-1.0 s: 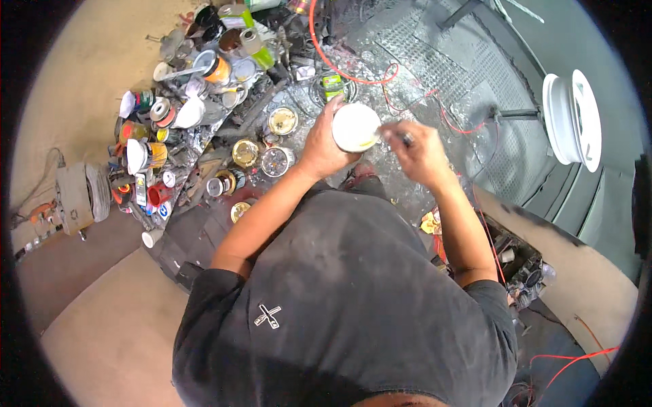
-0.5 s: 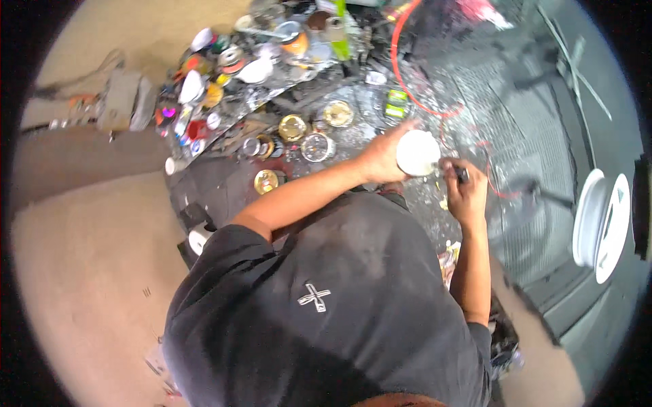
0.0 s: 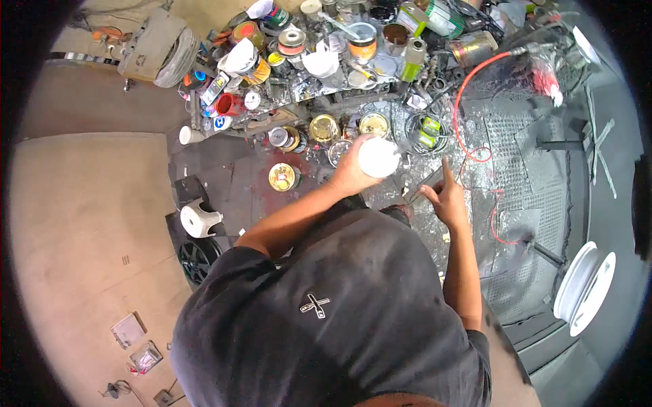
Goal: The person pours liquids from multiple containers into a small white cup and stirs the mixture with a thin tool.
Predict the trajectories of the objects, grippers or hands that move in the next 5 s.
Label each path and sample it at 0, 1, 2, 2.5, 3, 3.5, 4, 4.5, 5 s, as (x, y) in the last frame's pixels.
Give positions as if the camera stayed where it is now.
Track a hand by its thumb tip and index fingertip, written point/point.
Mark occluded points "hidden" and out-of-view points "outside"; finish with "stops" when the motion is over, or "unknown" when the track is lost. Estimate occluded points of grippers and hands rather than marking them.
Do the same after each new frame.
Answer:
small white cup: (378, 158) (293, 89) stops
thin metal stirring tool: (393, 152) (300, 72) stops
green and white can with gold lid: (284, 177) (284, 177) (284, 177) (284, 177) (285, 180) (291, 179) (332, 163) (319, 120) (305, 109)
left hand: (386, 177)/(372, 136) (307, 104)/(285, 90) (345, 176)/(340, 168) (298, 197)/(295, 195) (280, 181)/(283, 182) (292, 182)/(294, 181) (331, 170)/(328, 161) (315, 117)/(311, 95) (304, 86)/(307, 81)
right hand: (418, 189)/(445, 162) (370, 233)/(380, 229) (357, 237)/(383, 230) (360, 240)/(382, 229) (365, 236)/(384, 220) (368, 227)/(386, 210) (377, 168)/(367, 174) (369, 154)/(373, 159) (348, 141)/(355, 152)

